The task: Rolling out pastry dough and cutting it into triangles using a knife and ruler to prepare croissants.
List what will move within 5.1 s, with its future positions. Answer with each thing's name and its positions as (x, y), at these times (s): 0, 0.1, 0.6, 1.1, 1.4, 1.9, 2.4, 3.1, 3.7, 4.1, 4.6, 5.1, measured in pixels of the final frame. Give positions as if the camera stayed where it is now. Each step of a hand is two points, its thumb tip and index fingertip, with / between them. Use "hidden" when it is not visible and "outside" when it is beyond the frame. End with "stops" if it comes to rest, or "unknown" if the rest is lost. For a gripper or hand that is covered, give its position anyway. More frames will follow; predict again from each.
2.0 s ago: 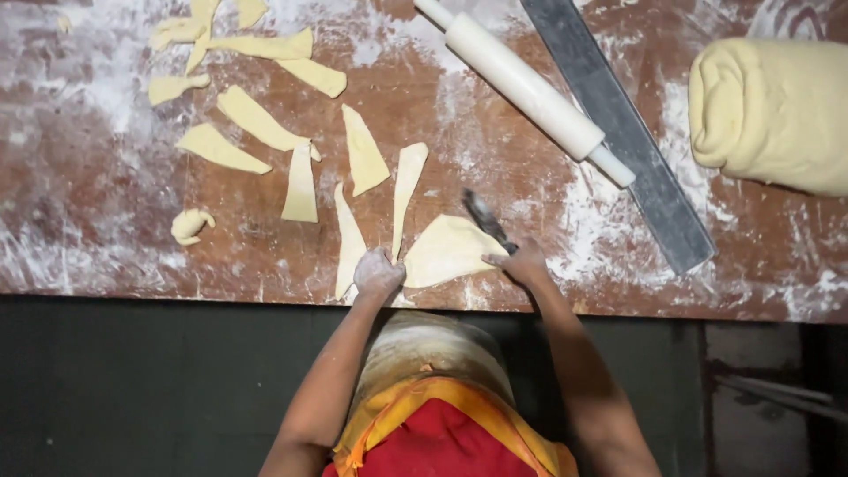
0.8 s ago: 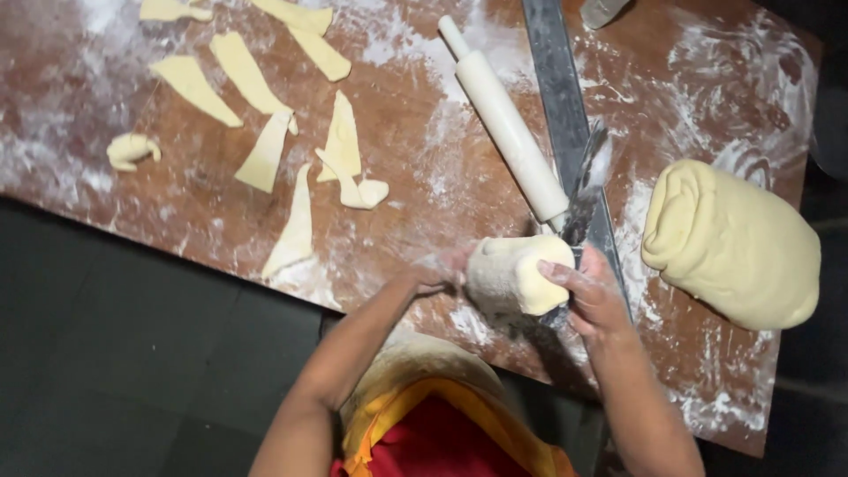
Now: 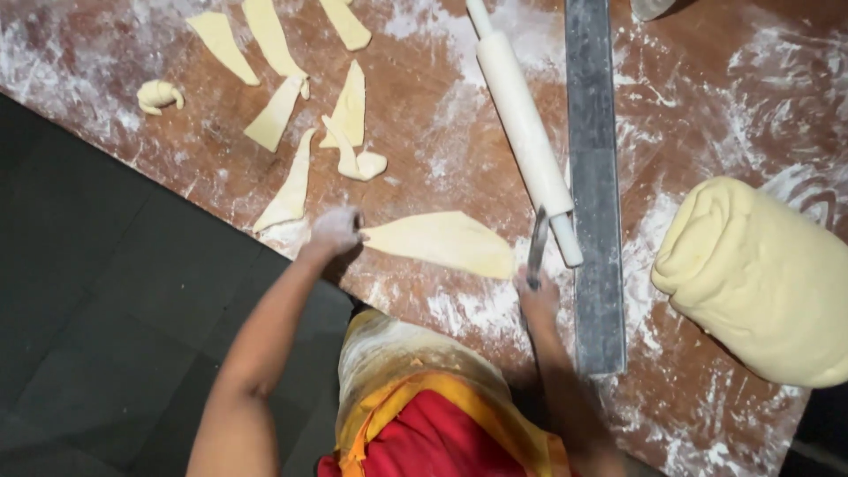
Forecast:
dark-handled knife: (537, 245) (543, 271) (459, 255) (430, 238) (446, 251) (456, 265) (502, 282) (495, 236) (523, 277) (467, 250) (439, 239) (428, 224)
main croissant dough piece: (444, 242) (445, 244) (430, 237) (430, 237) (430, 237) (446, 245) (442, 246) (431, 251) (441, 226) (440, 237) (441, 238) (446, 226)
left hand: (370, 238)/(362, 226) (357, 233)/(349, 225) (361, 235)/(351, 225) (378, 244)/(358, 221) (390, 241)/(366, 232) (409, 244)/(388, 237) (382, 240)/(374, 236) (438, 240)/(424, 217) (471, 286)/(455, 243) (471, 307)/(456, 268) (437, 257)/(408, 236) (432, 236)/(408, 217)
right hand: (518, 279)/(523, 275) (524, 293)/(528, 287) (483, 274)/(469, 246) (457, 264)/(442, 232) (472, 280)/(462, 250) (478, 299)/(473, 272) (515, 322)/(517, 309) (477, 265)/(489, 267) (511, 302)/(509, 299) (493, 283)/(486, 270) (476, 266)/(458, 233) (466, 247)/(442, 218)

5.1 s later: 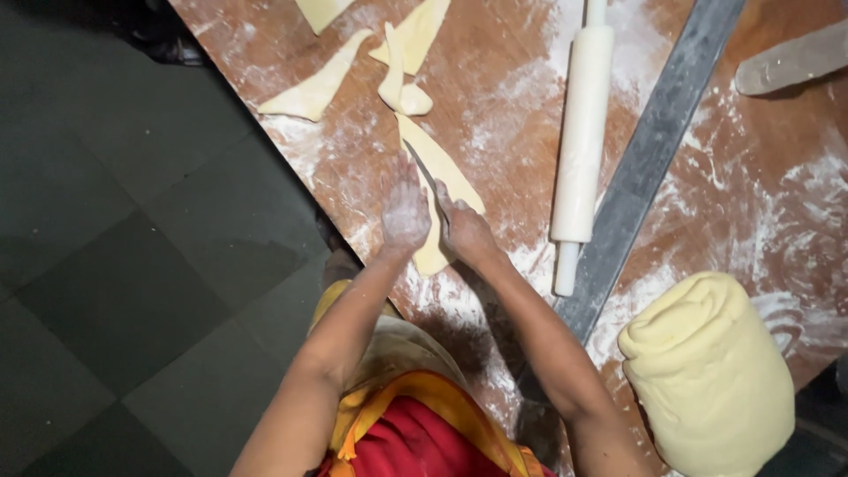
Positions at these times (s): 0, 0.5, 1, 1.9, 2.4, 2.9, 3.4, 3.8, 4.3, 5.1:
dark-handled knife: (427, 176) (424, 173) (480, 331) (489, 288) (448, 198) (460, 223) (504, 306) (500, 330) (503, 296) (503, 296)
main croissant dough piece: (441, 186) (442, 182) (456, 227) (463, 228) (465, 226) (467, 237) (474, 249) (445, 236) (452, 188) (419, 141)
dough triangle with thin curved tip: hidden hidden hidden (404, 218) (386, 196) stops
narrow curved dough scrap: hidden hidden hidden hidden hidden hidden (484, 231) (470, 222) (493, 6) outside
left hand: (424, 190)/(410, 159) (423, 188)/(410, 155) (424, 189)/(399, 153) (389, 168)/(391, 147) (463, 231)/(443, 198) (457, 228)/(439, 198) (458, 225)/(441, 195) (455, 187)/(453, 169) (492, 7)/outside (367, 131)/(391, 156)
right hand: (451, 218)/(443, 178) (450, 221)/(444, 176) (492, 375)/(497, 339) (502, 334)/(506, 309) (476, 230)/(468, 196) (491, 266)/(481, 219) (518, 334)/(516, 311) (497, 358)/(515, 332) (446, 219)/(474, 210) (427, 127)/(442, 129)

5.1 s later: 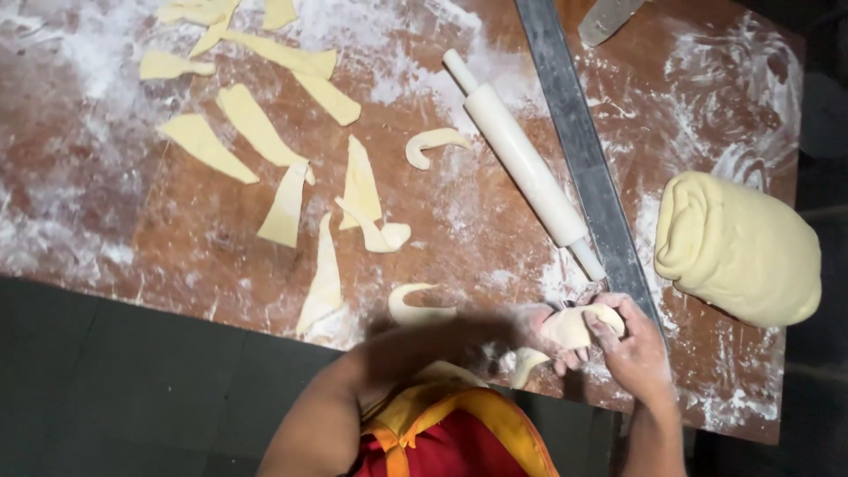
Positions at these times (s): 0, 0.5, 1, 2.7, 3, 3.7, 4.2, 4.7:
dark-handled knife: (603, 321) (603, 321) (603, 321) (603, 321) (536, 313) (389, 295) (231, 275) (309, 242)
main croissant dough piece: (570, 327) (611, 355) (520, 304) (125, 233) (132, 246) (138, 246) (133, 233) (126, 230)
dough triangle with thin curved tip: (413, 307) (431, 318) (445, 227) stops
left hand: (559, 365)/(574, 359) (417, 281)/(415, 269) (482, 309)/(546, 267) (167, 292)/(149, 274) (201, 295)/(170, 282) (197, 286)/(176, 280) (195, 285)/(173, 277) (192, 279)/(156, 270)
right hand: (583, 321)/(588, 311) (614, 346)/(621, 336) (537, 303)/(537, 284) (369, 287)/(372, 278) unknown

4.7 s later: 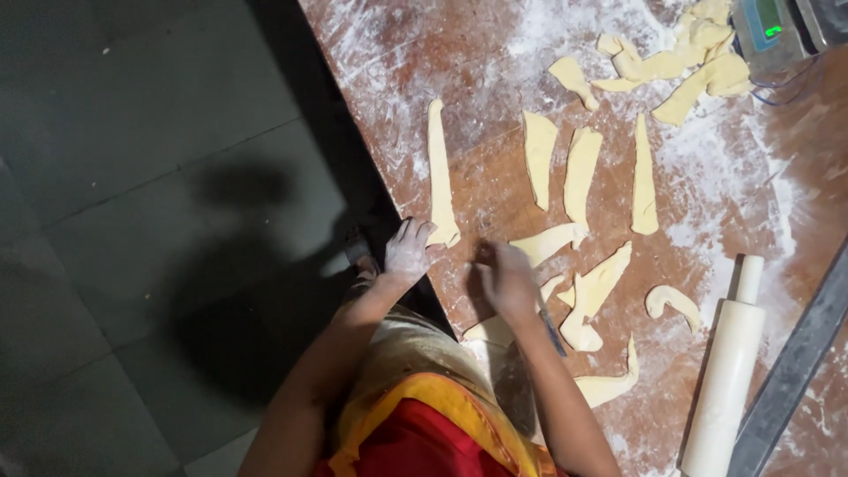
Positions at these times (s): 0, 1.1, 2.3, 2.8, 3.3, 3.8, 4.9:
main croissant dough piece: (440, 179) (452, 146) (455, 135) (463, 143) (461, 140) (461, 143) (458, 167)
left hand: (441, 250)/(433, 225) (434, 203)/(437, 182) (451, 206)/(451, 173) (452, 209)/(457, 180) (463, 217)/(455, 171) (463, 222)/(452, 177) (458, 202)/(468, 190)
right hand: (483, 267)/(495, 244) (469, 207)/(464, 192) (460, 206)/(467, 174) (468, 204)/(472, 176) (457, 211)/(472, 170) (456, 202)/(471, 158) (446, 128)/(442, 116)

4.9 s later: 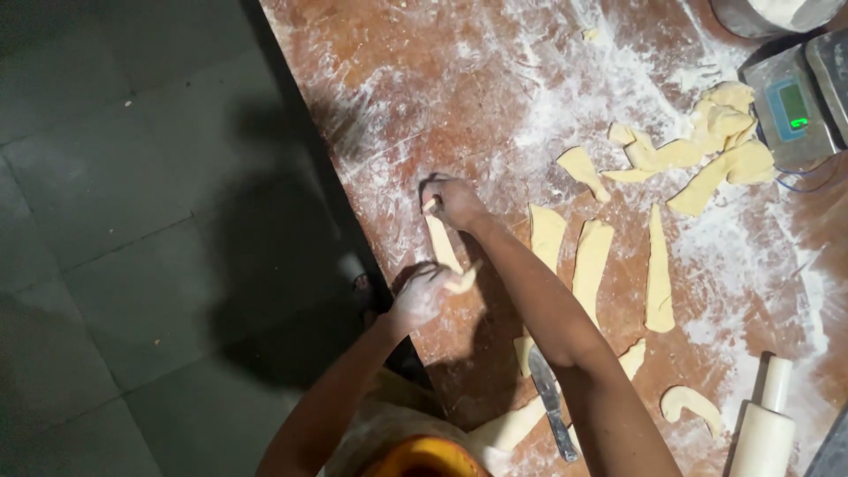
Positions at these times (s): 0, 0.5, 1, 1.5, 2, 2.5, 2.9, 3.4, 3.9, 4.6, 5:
main croissant dough piece: (445, 249) (434, 243) (432, 252) (432, 247) (421, 233) (409, 212) (404, 193) (424, 209) (414, 224) (411, 229) (420, 225)
left hand: (444, 285)/(454, 274) (430, 286)/(436, 270) (449, 313)/(423, 274) (452, 290)/(412, 247) (437, 264)/(392, 218) (428, 247)/(381, 200) (422, 235)/(381, 193) (430, 234)/(417, 213) (421, 261)/(430, 254) (428, 318)/(410, 274) (433, 274)/(403, 225)
right hand: (433, 207)/(430, 195) (421, 176)/(417, 158) (440, 304)/(448, 261) (437, 283)/(447, 235) (427, 258)/(441, 209) (415, 241)/(432, 194) (417, 225)/(422, 178) (418, 185)/(406, 179) (414, 166)/(400, 161) (437, 215)/(442, 180) (426, 265)/(438, 220)

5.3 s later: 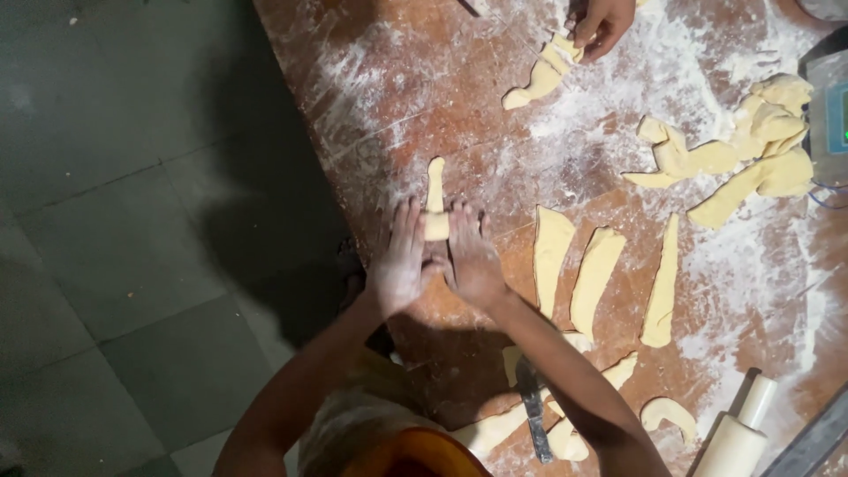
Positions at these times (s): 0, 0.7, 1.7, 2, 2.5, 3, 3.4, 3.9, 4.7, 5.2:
main croissant dough piece: (436, 216) (437, 186) (461, 127) (474, 122) (445, 64) (407, 34) stops
wide dough triangle: (551, 252) (551, 252) (551, 252) (551, 252) (551, 252) (551, 252) (551, 252) (516, 228) (520, 152) (520, 152)
long tapered dough piece: (595, 278) (595, 278) (595, 278) (595, 278) (595, 278) (595, 278) (595, 278) (595, 278) (625, 323) (523, 359)
left hand: (445, 271)/(419, 209) (447, 237)/(412, 177) (456, 135)/(446, 122) (480, 132)/(465, 85) (451, 71)/(450, 37) (398, 20)/outside (475, 167)/(490, 138) (518, 193)/(532, 179) (593, 287)/(605, 276) (531, 290)/(575, 291)
right hand: (433, 256)/(453, 209) (435, 228)/(468, 178) (473, 145)/(486, 131) (481, 138)/(493, 136) (444, 74)/(452, 74) (408, 24)/(427, 23) (397, 232)/(408, 233) (435, 335)/(447, 337) (507, 449)/(526, 449) (523, 285)/(555, 269)

